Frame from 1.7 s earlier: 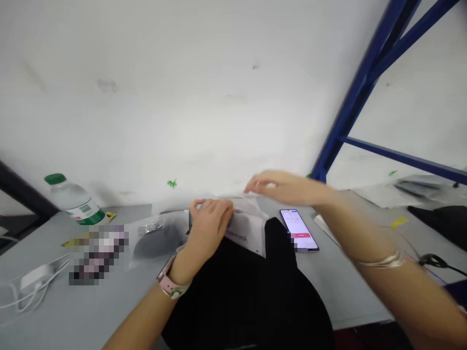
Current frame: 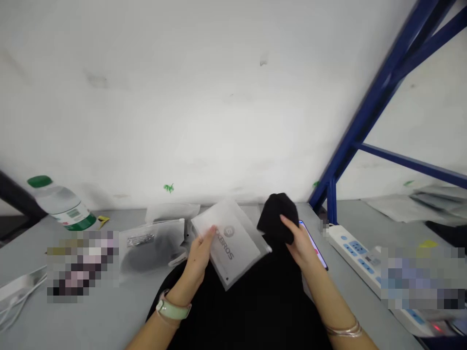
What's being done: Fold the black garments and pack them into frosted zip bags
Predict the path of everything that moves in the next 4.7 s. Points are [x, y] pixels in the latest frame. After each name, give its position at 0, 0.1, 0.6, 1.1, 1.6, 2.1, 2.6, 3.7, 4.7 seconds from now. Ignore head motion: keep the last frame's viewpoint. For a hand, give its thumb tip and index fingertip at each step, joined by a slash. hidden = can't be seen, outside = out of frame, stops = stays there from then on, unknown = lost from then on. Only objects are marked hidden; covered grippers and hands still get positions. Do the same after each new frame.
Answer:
frosted zip bag with printed logo: [230, 242] [226, 230] [240, 218] [244, 216] [240, 217] stops
black fabric cap: [278, 217] [293, 213] [299, 212] [266, 249] [233, 270] [230, 275] [228, 278] [249, 289] [242, 310]
left hand: [217, 226]/[220, 229] [215, 219]/[218, 219] [243, 231]/[241, 224] [240, 222]/[241, 212] [225, 278]/[216, 263] [210, 286]/[203, 262] [189, 290]/[182, 264] [223, 263]/[226, 265] [198, 313]/[195, 297]
right hand: [280, 217]/[277, 212] [295, 211]/[294, 205] [300, 211]/[298, 205] [268, 259]/[265, 227] [243, 271]/[248, 259] [247, 269]/[251, 258] [261, 262]/[258, 256] [299, 300]/[292, 286] [294, 300]/[285, 281]

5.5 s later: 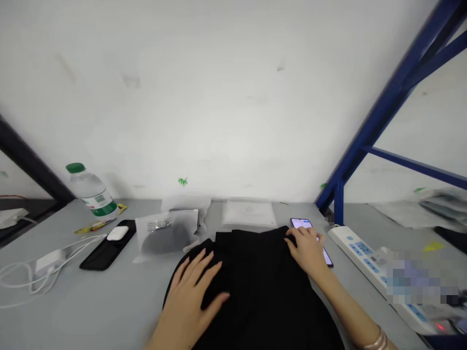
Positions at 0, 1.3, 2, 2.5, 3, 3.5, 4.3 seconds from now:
frosted zip bag: [188, 206] [234, 214] [255, 257] [249, 257] [245, 209] [252, 211] [252, 213]
black fabric cap: [250, 287] [260, 281] [260, 281] [260, 281] [260, 281] [260, 281] hidden
black fabric cap: hidden [234, 213] [252, 261] [249, 255] [317, 209] [306, 212] [244, 258]
left hand: [217, 291]/[217, 262] [223, 211]/[230, 216] [250, 244]/[247, 237] [234, 229]/[234, 246] [233, 204]/[226, 198] [245, 221]/[244, 211] [233, 254]/[230, 243]
right hand: [287, 238]/[286, 237] [257, 195]/[259, 197] [256, 252]/[253, 242] [252, 250]/[250, 238] [321, 207]/[325, 205] [312, 207]/[314, 204] [251, 274]/[255, 253]

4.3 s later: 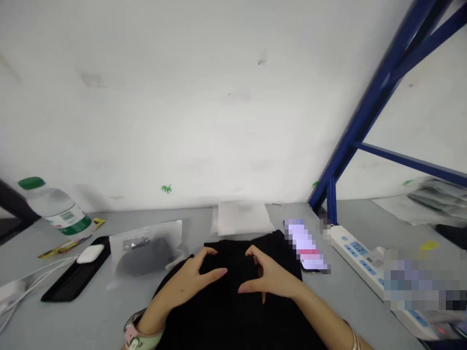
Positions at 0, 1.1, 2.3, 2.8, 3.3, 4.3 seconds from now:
frosted zip bag with barcode label: [146, 253] [146, 253] [146, 253] [149, 247] [155, 235] [233, 274]
black fabric cap: [235, 270] [232, 285] [231, 305] [230, 327] stops
black fabric cap: [144, 259] [144, 259] [144, 259] [145, 248] [153, 235] [234, 265]
left hand: [221, 270]/[219, 255] [201, 253]/[190, 271] unknown
right hand: [241, 293]/[247, 265] [299, 317]/[274, 280] [276, 344]/[267, 300] [251, 300]/[253, 255] [251, 288]/[253, 256] [245, 256]/[236, 254]

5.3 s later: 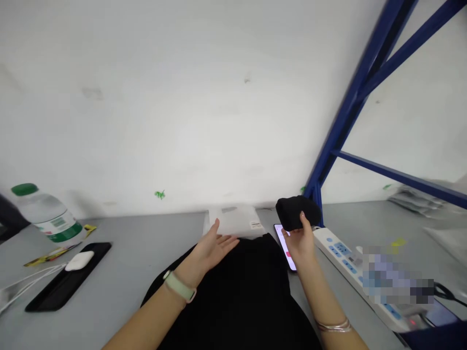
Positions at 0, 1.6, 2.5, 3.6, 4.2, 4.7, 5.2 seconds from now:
black fabric cap: [298, 212] [215, 267] [223, 277] [223, 311] [209, 315] [217, 316] [211, 319]
left hand: [221, 219]/[221, 227] [201, 260]/[207, 249] [181, 290]/[189, 270] [202, 349]/[210, 314] [202, 303]/[210, 272] [204, 312]/[208, 273] outside/[168, 290]
right hand: [300, 212]/[295, 210] [230, 285]/[230, 263] [275, 295]/[266, 281] [264, 331]/[257, 302] [222, 297]/[223, 264] [240, 280]/[246, 251] outside/[253, 293]

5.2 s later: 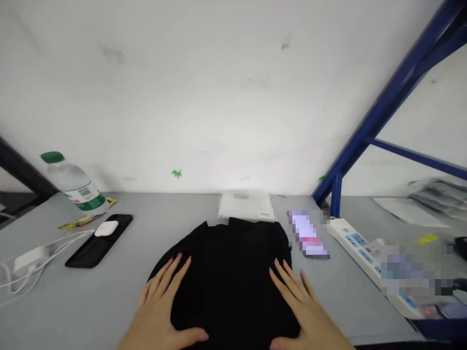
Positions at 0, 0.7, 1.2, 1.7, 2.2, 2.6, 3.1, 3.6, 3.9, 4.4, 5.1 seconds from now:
black fabric cap: [232, 287] [232, 287] [234, 291] [232, 285] [234, 287] [235, 291] [239, 286] [243, 283] [244, 288] [244, 290] [255, 277]
left hand: [199, 323]/[189, 259] [186, 336]/[199, 304] [190, 292]/[183, 292] [190, 276]/[184, 275] [212, 306]/[215, 271] [199, 247]/[201, 239] [217, 240]/[214, 235] [224, 247]/[226, 229] [225, 252]/[219, 248] [227, 264]/[212, 273] [252, 299]/[265, 270]
right hand: [273, 347]/[269, 269] [293, 320]/[280, 306] [290, 286]/[288, 291] [283, 272]/[287, 273] [253, 312]/[254, 272] [275, 244]/[271, 238] [270, 241]/[274, 238] [278, 240]/[280, 239] [289, 254]/[289, 259] [278, 261]/[282, 256] [281, 275]/[281, 247]

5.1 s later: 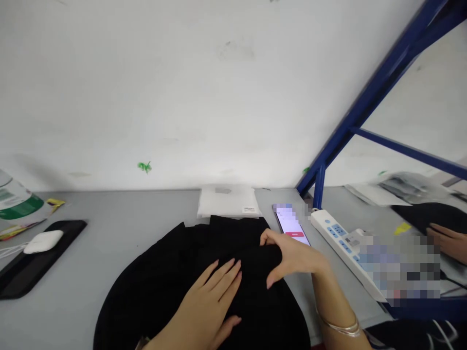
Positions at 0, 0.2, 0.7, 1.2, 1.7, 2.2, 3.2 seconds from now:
left hand: [234, 312]/[248, 278] [236, 316]/[247, 278] [248, 334]/[245, 283] [233, 304]/[235, 296] [226, 313]/[228, 314] [238, 335]/[253, 293] [223, 286]/[241, 266]
right hand: [265, 282]/[265, 249] [271, 282]/[265, 252] [249, 257]/[244, 259] [245, 259]/[233, 247] [235, 254]/[244, 254] [251, 253]/[256, 241] [250, 254]/[252, 235]

